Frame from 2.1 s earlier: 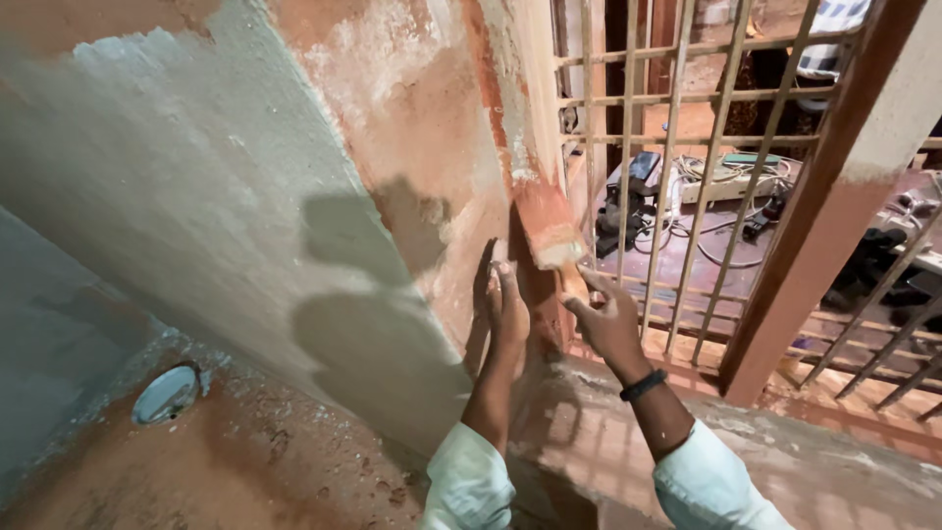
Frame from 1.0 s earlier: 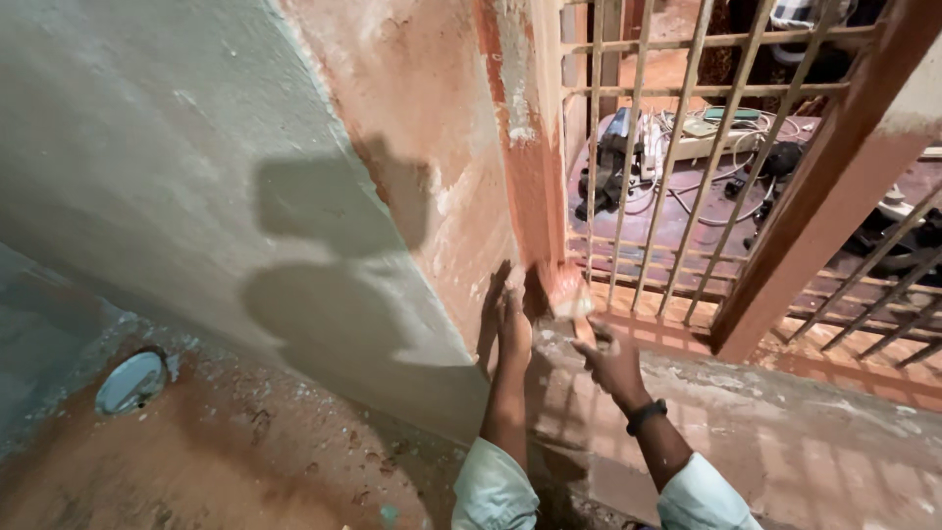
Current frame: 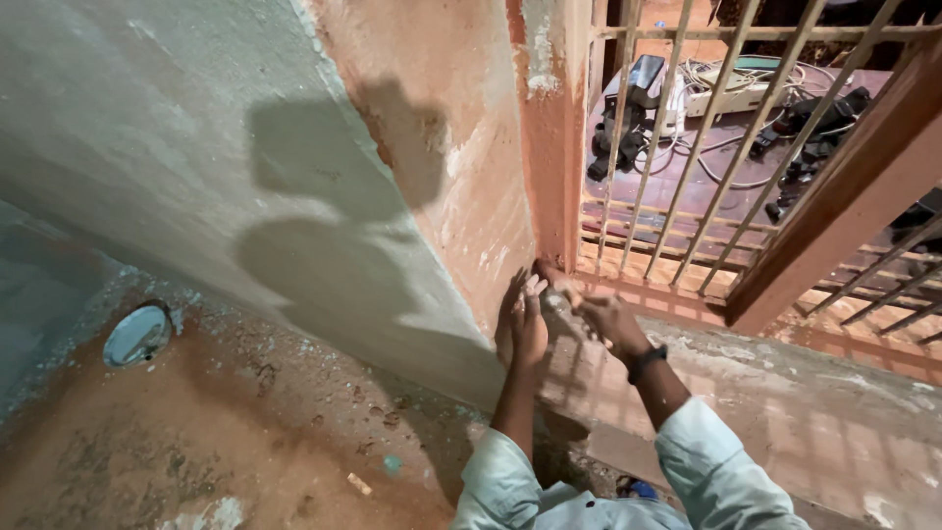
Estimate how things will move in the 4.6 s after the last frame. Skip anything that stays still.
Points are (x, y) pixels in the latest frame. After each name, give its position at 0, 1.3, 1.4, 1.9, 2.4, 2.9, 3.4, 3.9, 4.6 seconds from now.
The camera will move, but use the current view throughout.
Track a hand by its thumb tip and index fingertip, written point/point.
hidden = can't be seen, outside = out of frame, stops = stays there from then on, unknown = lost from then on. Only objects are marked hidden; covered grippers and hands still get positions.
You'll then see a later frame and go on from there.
wooden-handled paintbrush: (568, 291) (561, 295) (559, 300) (545, 294) (544, 301) (546, 267) (554, 304) (547, 282) (546, 257)
left hand: (526, 277)/(540, 261) (521, 289)/(527, 276) (519, 289)/(523, 274) (525, 294)/(524, 279) (522, 293)/(525, 282) (525, 299)/(523, 287) (522, 298)/(516, 282) (521, 304)/(522, 293) (516, 311)/(521, 300)
right hand: (570, 294)/(563, 294) (563, 311)/(562, 303) (564, 322)/(563, 310) (547, 298)/(545, 296) (547, 314)/(549, 308) (561, 302)/(556, 283) (559, 325)/(565, 314) (560, 321)/(561, 301) (561, 305)/(562, 282)

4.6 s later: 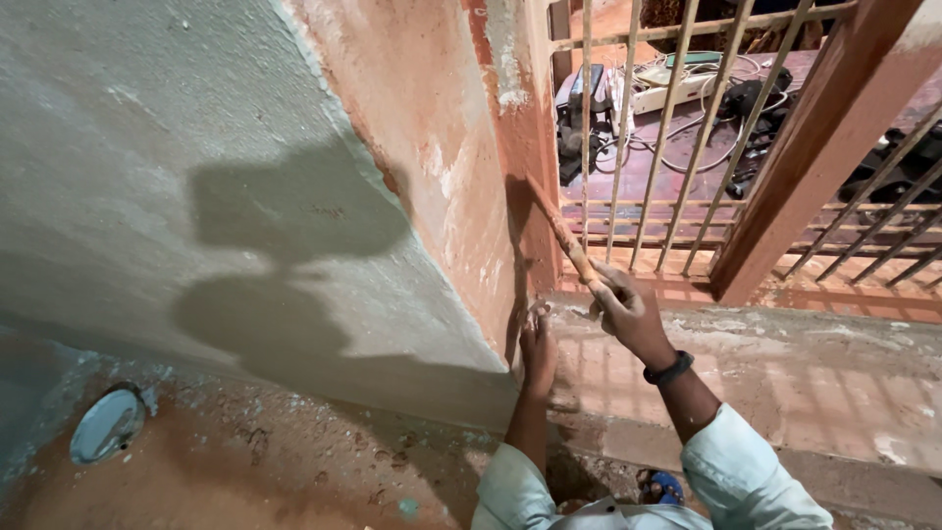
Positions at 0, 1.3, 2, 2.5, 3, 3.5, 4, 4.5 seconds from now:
wooden-handled paintbrush: (567, 240) (564, 306) (568, 324) (566, 308) (574, 324) (584, 311) (565, 322) (596, 319)
left hand: (540, 302)/(541, 291) (529, 309)/(528, 301) (534, 300)/(538, 294) (539, 303)/(545, 301) (543, 303)/(548, 301) (540, 306)/(541, 306) (544, 311)/(549, 310) (552, 307)/(553, 305)
right hand: (592, 284)/(586, 262) (568, 313)/(565, 313) (573, 332)/(569, 319) (574, 320)/(573, 310) (577, 325)/(576, 314) (582, 330)/(586, 321) (563, 325)/(555, 317) (591, 324)/(591, 321)

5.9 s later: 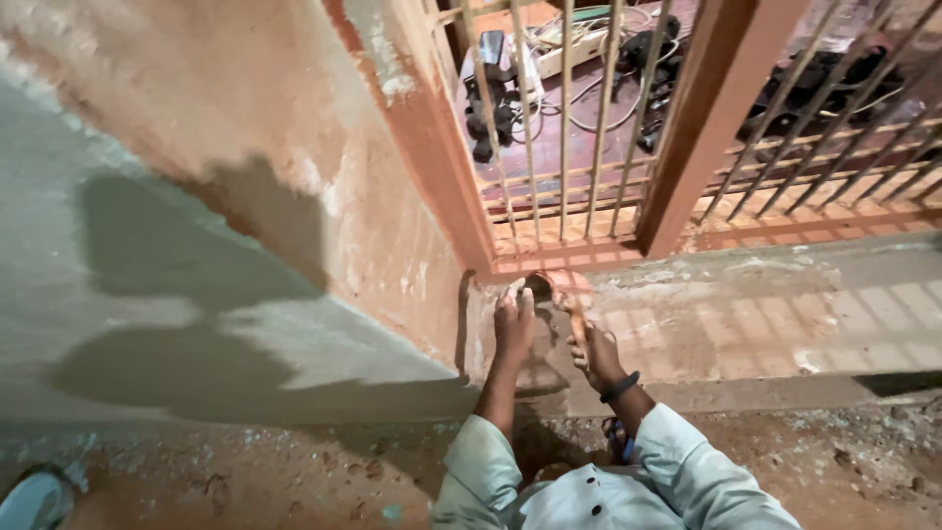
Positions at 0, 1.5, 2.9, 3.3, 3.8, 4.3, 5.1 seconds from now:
wooden-handled paintbrush: (573, 300) (621, 303) (619, 305) (576, 310) (640, 300) (556, 313) (611, 303)
left hand: (531, 283)/(525, 273) (558, 277)/(538, 250) (557, 272)/(541, 254) (565, 271)/(553, 257) (578, 264)/(567, 251) (549, 275)/(540, 261) (572, 271)/(561, 254)
right hand: (579, 308)/(569, 312) (608, 317)/(609, 318) (596, 319)/(613, 317) (564, 328)/(575, 320) (623, 315)/(638, 314) (545, 323)/(538, 324) (590, 320)/(593, 317)

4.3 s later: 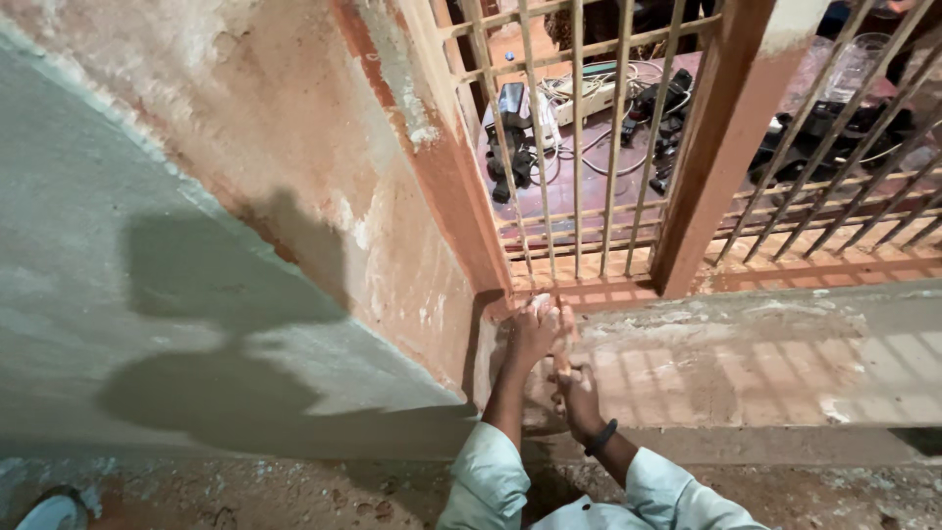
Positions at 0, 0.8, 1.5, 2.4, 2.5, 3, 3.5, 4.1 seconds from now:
wooden-handled paintbrush: (562, 344) (617, 336) (640, 331) (629, 328) (663, 336) (578, 336) (642, 328) (599, 330)
left hand: (556, 307)/(549, 293) (579, 304)/(569, 287) (589, 309)/(578, 292) (570, 308)/(555, 291) (573, 310)/(558, 293) (559, 315)/(547, 298) stops
right hand: (552, 354)/(545, 355) (596, 352)/(600, 350) (624, 351)/(632, 352) (611, 352)/(622, 349) (634, 349)/(647, 348) (575, 357)/(579, 352) (624, 342)/(636, 341) (593, 345)/(600, 338)

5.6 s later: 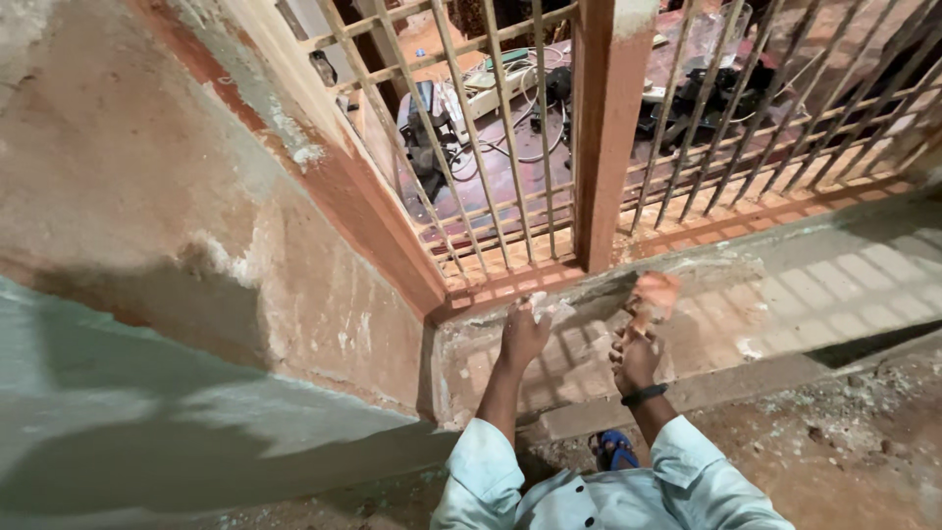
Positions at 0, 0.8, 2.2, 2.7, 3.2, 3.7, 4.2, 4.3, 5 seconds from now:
wooden-handled paintbrush: (648, 308) (576, 325) (563, 332) (668, 298) (606, 295) (540, 319) (527, 333) (547, 326) (488, 351)
left hand: (554, 306)/(546, 290) (555, 302)/(553, 291) (547, 303)/(547, 286) (568, 302)/(562, 287) (525, 313)/(520, 300) (502, 322)/(498, 309) (504, 325)/(506, 309) (505, 324)/(503, 309) (480, 336)/(478, 321)
right hand: (626, 312)/(614, 318) (584, 333)/(578, 332) (569, 336)/(556, 335) (667, 311)/(655, 302) (597, 309)/(584, 315) (537, 331)/(529, 338) (526, 347)/(522, 350) (544, 341)/(541, 341) (492, 363)/(490, 350)

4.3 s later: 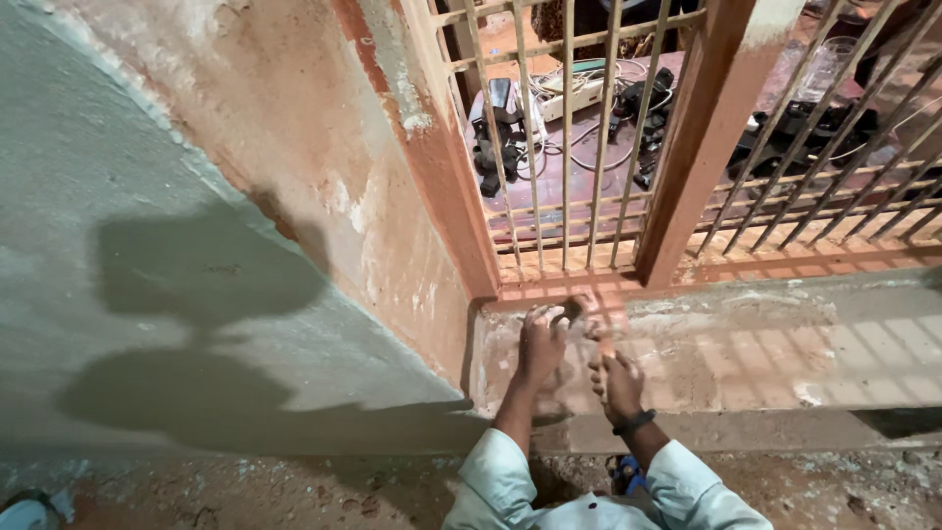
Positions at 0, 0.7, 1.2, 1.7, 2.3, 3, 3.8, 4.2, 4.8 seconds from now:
wooden-handled paintbrush: (605, 327) (543, 340) (614, 328) (520, 332) (524, 319) (507, 334) (508, 335) (513, 321) (517, 329)
left hand: (565, 317)/(564, 303) (538, 324)/(538, 311) (535, 328)/(529, 314) (509, 323)/(501, 310) (505, 318)/(487, 300) (505, 322)/(486, 298) (514, 327)/(495, 305) stops
right hand: (601, 341)/(597, 341) (546, 353)/(544, 340) (600, 339)/(601, 338) (516, 344)/(514, 333) (524, 341)/(525, 329) (502, 346)/(509, 325) (506, 340)/(506, 320) (518, 346)/(521, 331) (519, 344)/(520, 332)

